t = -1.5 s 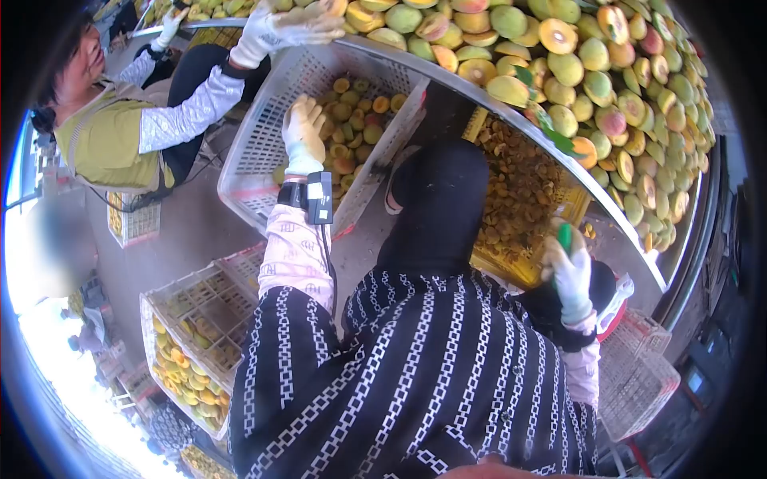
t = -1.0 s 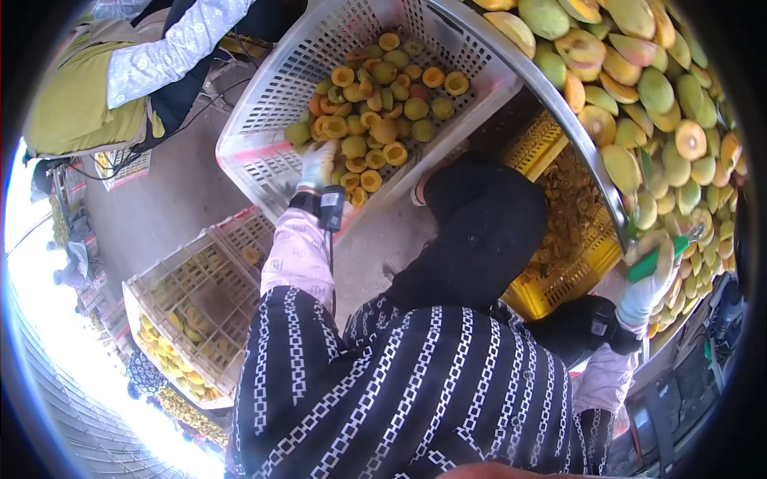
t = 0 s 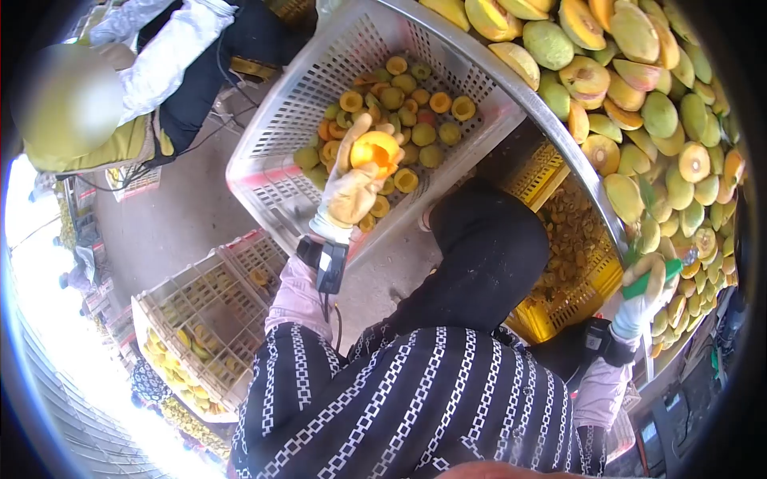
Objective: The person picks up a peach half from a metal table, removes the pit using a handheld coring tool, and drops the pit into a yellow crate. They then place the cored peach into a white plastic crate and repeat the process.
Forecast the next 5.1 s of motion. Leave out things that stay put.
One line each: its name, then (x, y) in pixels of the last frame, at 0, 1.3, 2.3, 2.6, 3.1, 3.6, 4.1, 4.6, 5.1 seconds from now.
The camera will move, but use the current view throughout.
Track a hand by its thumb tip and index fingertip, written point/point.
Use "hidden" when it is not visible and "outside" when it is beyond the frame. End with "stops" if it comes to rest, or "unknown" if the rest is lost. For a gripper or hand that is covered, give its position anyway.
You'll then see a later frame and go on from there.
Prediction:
green-handled coring tool: (652, 278) (655, 278) (644, 359) (621, 376) (628, 408) (605, 420) (595, 423) stops
yellow peach half: hidden hidden outside outside (623, 410) (610, 388) (606, 405) (605, 391) (598, 410)
peach pit: hidden hidden hidden hidden (621, 413) (609, 391) (605, 407) (607, 392) (600, 411)
left hand: (375, 167)/(367, 118) outside outside unknown
right hand: (662, 262)/(664, 236) (657, 268)/(662, 244) (638, 358)/(650, 329) (622, 374)/(630, 351) (625, 419)/(628, 386) (596, 423)/(614, 414) (584, 424)/(608, 420) (582, 423)/(611, 420) (579, 422)/(606, 418)

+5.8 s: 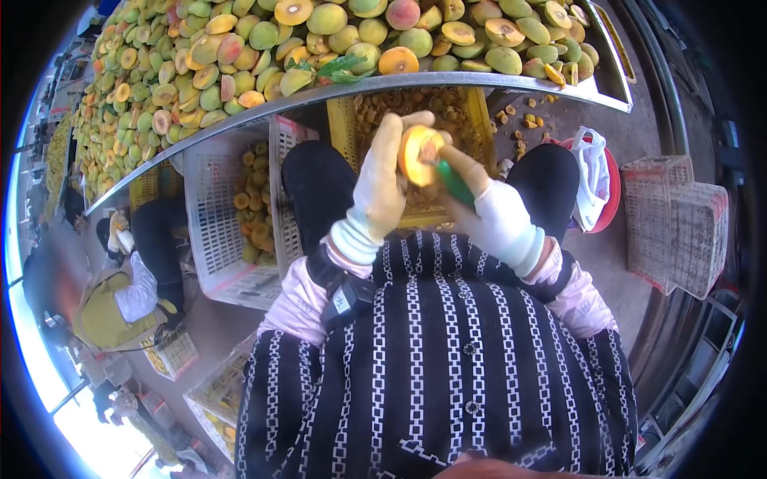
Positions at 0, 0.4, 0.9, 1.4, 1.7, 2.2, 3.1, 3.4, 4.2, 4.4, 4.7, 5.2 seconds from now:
green-handled coring tool: (451, 180) (440, 195) (436, 191) (485, 160) (488, 134) (507, 105) (515, 100) (498, 118) (506, 135) (505, 135) (500, 130) (508, 136)
yellow peach half: (419, 154) (419, 170) (413, 162) (398, 149) (420, 154) (447, 110) (443, 89) (443, 109) hidden hidden hidden hidden
yellow peach half: hidden hidden hidden hidden hidden hidden hidden hidden hidden (298, 11) (293, 21) (326, 52)
peach pit: (427, 152) (420, 166) (410, 161) (473, 138) (474, 111) hidden hidden hidden hidden hidden hidden hidden
left hand: (385, 122)/(429, 121) (400, 131)/(432, 146) (385, 128)/(422, 136) (366, 130)/(404, 125) (393, 135)/(428, 130) (445, 119)/(445, 68) (425, 114)/(424, 41) (434, 136)/(424, 60) (237, 94)/(210, 75) (300, 21)/outside (303, 30)/(287, 9) (283, 51)/(325, 23)
right hand: (442, 202)/(441, 155) (436, 224)/(441, 201) (432, 213)/(447, 224) (478, 173)/(493, 168) (484, 145)/(498, 144) (494, 112)/(480, 106) (500, 112)/(506, 69) (485, 133)/(490, 88) (503, 137)/(490, 131) (506, 141)/(491, 135) (501, 139)/(485, 133) (500, 146)/(503, 107)

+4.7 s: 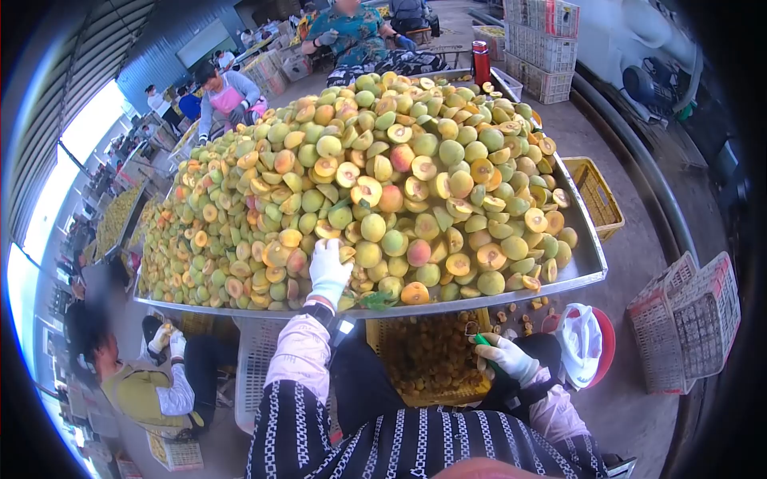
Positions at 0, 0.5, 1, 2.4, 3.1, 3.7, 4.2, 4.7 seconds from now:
green-handled coring tool: (482, 341) (479, 351) (413, 386) (440, 339) (444, 374) (440, 373) (428, 378) (422, 384)
yellow peach half: (343, 253) (362, 319) (389, 372) (422, 346) (420, 356) (417, 363) (409, 361) (407, 360)
peach pit: hidden (360, 318) (389, 372) hidden (422, 360) (420, 365) (410, 365) (404, 362)
left hand: (349, 261)/(338, 242) (339, 317)/(362, 300) (359, 359)/(392, 342) (398, 335)/(419, 329) (397, 346)/(424, 326) (389, 347)/(420, 332) (388, 353)/(409, 334) (384, 332)/(417, 339)
right hand: (480, 350)/(473, 343) (473, 359)/(476, 332) (421, 397)/(416, 369) (432, 351)/(439, 321) (439, 385)/(447, 358) (438, 382)/(444, 359) (423, 389)/(428, 377) (415, 404)/(424, 409)

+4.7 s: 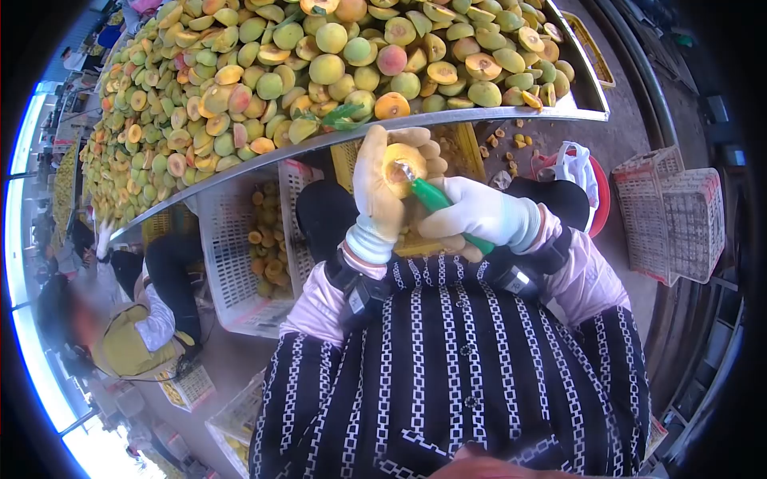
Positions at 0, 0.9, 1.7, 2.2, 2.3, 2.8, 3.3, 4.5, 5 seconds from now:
green-handled coring tool: (433, 198) (485, 157) (503, 182) (475, 188) (485, 189) (437, 173) (460, 192) (436, 202) (428, 217)
yellow peach half: (403, 169) (408, 152) hidden hidden hidden hidden hidden hidden hidden
yellow peach half: hidden hidden hidden (341, 79) (328, 61) (334, 142) (422, 179) (409, 189) (401, 197)
peach pit: (399, 171) (470, 134) hidden hidden hidden hidden hidden hidden hidden
peach pit: hidden hidden hidden hidden hidden (338, 140) (431, 179) (412, 188) (402, 200)
left hand: (365, 131)/(414, 137) (375, 135)/(407, 123) (303, 196)/(292, 178) (346, 70)/(306, 54) (347, 69)/(309, 51) (294, 135)/(341, 106) (391, 156)/(429, 139) (390, 157)/(416, 155) (375, 171)/(408, 169)
right hand: (427, 230)/(439, 237) (468, 164)/(479, 153) (494, 192)/(500, 179) (469, 198)/(475, 178) (480, 201)/(486, 177) (433, 190)/(435, 151) (463, 210)/(468, 172) (437, 218)/(448, 203) (427, 247)/(429, 235)

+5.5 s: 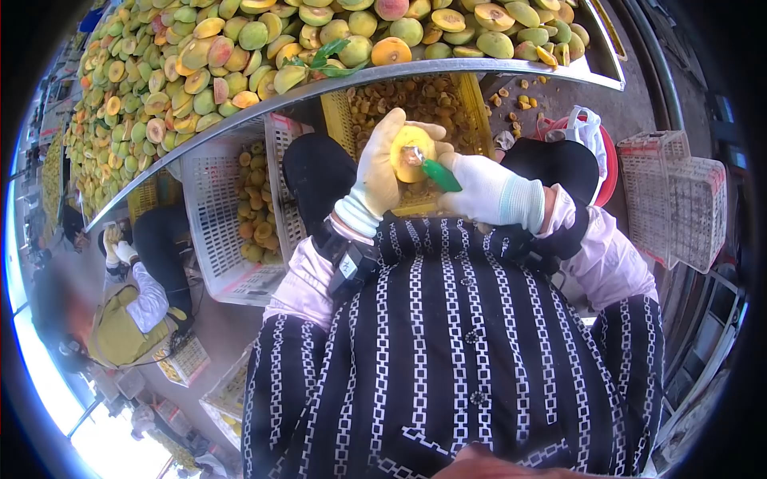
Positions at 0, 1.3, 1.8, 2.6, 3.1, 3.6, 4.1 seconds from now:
green-handled coring tool: (439, 175) (491, 126) (491, 133) (509, 135) (467, 147) (516, 133) (496, 154)
yellow peach half: (411, 153) (425, 131) (420, 148) (388, 167) hidden hidden hidden
orange peach half: (391, 53) (391, 53) (391, 53) (391, 53) (391, 53) (370, 29) (441, 117)
left hand: (393, 112)/(438, 132) (390, 122)/(420, 108) (425, 142)/(427, 122) (391, 158)/(399, 144) (371, 63)/(354, 38) (366, 27)/(370, 17) (392, 121)/(443, 84)
right hand: (445, 203)/(445, 186) (472, 138)/(481, 140) (482, 144)/(483, 109) (505, 142)/(505, 119) (468, 157)/(467, 132) (512, 147)/(518, 115) (489, 171)/(500, 126)

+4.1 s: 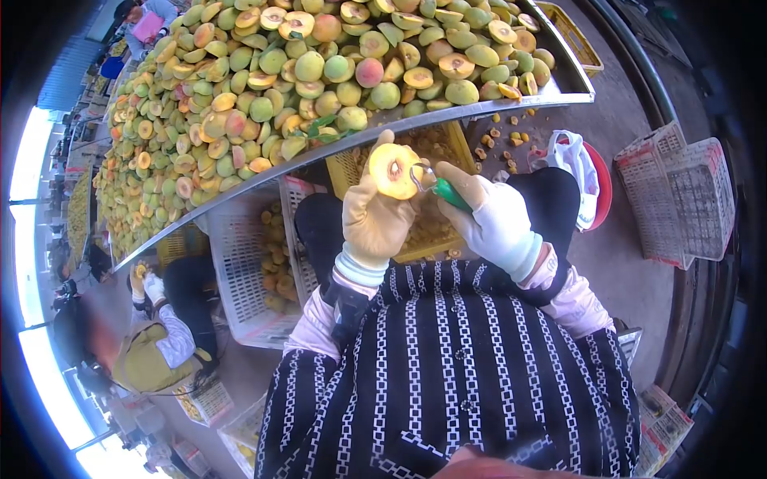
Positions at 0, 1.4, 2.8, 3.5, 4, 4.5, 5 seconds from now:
green-handled coring tool: (447, 192) (417, 203) (395, 220) (394, 215) (392, 213) (399, 213) (407, 203)
orange peach half: (394, 170) (382, 189) (374, 196) (371, 196) (375, 196) (382, 194) (397, 190)
left hand: (355, 180)/(395, 143) (347, 167)/(392, 157) (344, 172)/(380, 178) (346, 182)/(364, 171) (342, 174)/(371, 165) (350, 171)/(382, 163) (371, 175)/(391, 173)
right hand: (445, 208)/(445, 167) (418, 214)/(419, 194) (399, 240)/(403, 224) (392, 239)/(405, 232) (394, 242)/(398, 241) (398, 242)/(414, 248) (416, 217)/(418, 204)

